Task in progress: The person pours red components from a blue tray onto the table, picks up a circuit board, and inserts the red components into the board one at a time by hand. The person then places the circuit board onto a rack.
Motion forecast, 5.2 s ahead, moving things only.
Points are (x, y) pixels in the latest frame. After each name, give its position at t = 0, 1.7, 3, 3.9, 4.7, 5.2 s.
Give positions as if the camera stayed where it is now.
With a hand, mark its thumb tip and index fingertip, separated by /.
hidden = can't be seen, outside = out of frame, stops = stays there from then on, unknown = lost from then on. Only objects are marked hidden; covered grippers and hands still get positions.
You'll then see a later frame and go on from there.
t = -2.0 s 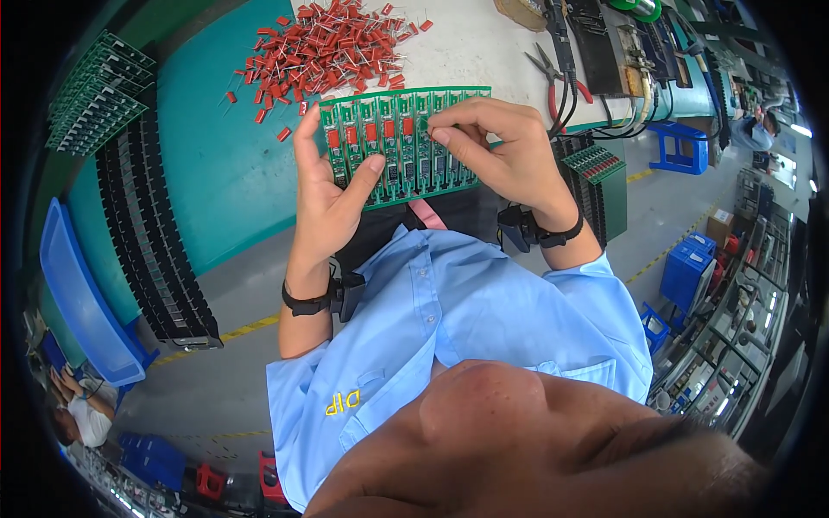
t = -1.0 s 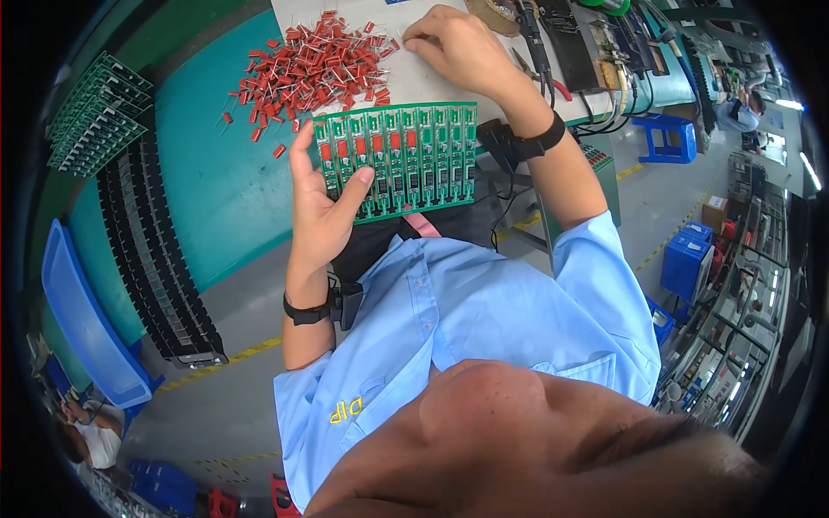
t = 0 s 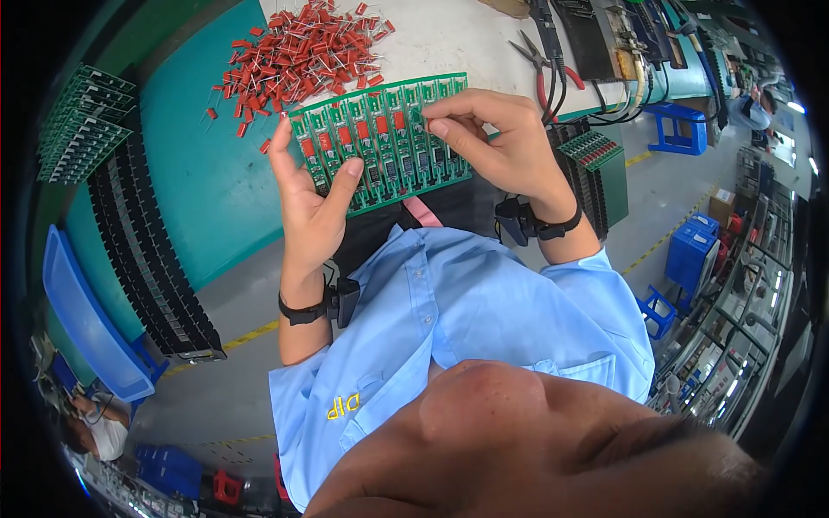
red capacitor: (426, 124) hidden (406, 119) (403, 119) (417, 117) (417, 118)
red capacitor: hidden (374, 29) (462, 48) (447, 105) (445, 121) (443, 119)
right hand: (441, 128)/(431, 113) (389, 46)/(385, 28) (464, 67)/(453, 46) (458, 117)/(454, 102) (455, 126)/(452, 116) (453, 125)/(450, 114)

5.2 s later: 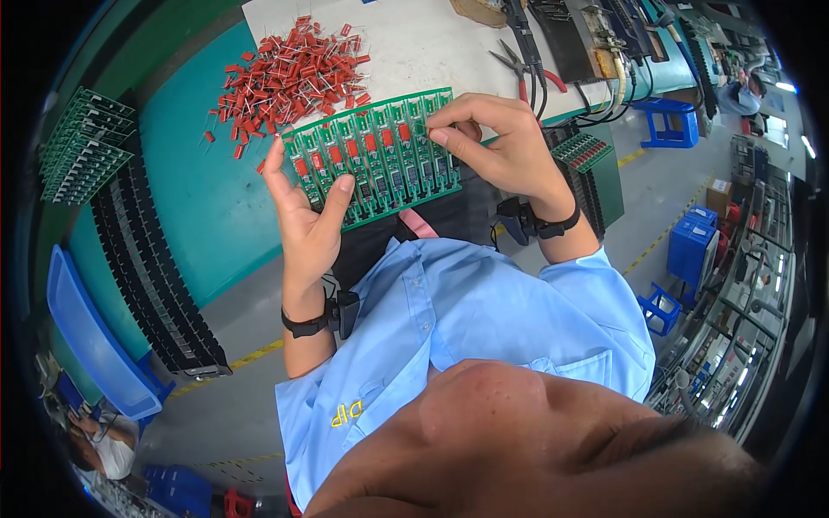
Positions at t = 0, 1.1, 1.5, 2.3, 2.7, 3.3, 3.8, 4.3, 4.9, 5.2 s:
right hand: (439, 137)/(435, 127) (426, 136)/(415, 100) (421, 137)/(409, 99) (427, 133)/(409, 95) (427, 127)/(409, 98) (425, 130)/(409, 102) (431, 137)/(432, 110) (423, 134)/(429, 121) stops

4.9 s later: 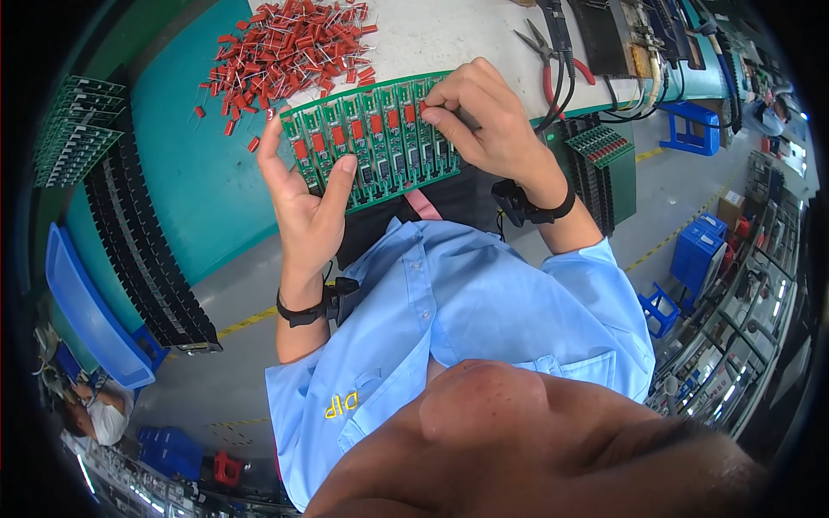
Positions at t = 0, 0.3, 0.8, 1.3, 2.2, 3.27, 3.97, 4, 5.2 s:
red capacitor: (409, 114) (410, 115) (410, 113) (421, 129) (405, 115) (401, 110) (404, 113) (404, 112) (419, 128)
red capacitor: (425, 110) (425, 111) (425, 109) (438, 128) (424, 110) (420, 105) (423, 108) (423, 108) (437, 126)
red capacitor: hidden hidden hidden hidden (440, 26) (448, 114) (440, 107) (441, 107) (456, 125)
right hand: (431, 110)/(437, 103) (430, 113)/(439, 105) (430, 113)/(438, 103) (448, 53)/(444, 40) (444, 29)/(440, 31) (462, 118)/(444, 105) (449, 115)/(445, 99) (450, 115)/(447, 96) (396, 14)/(396, 2)

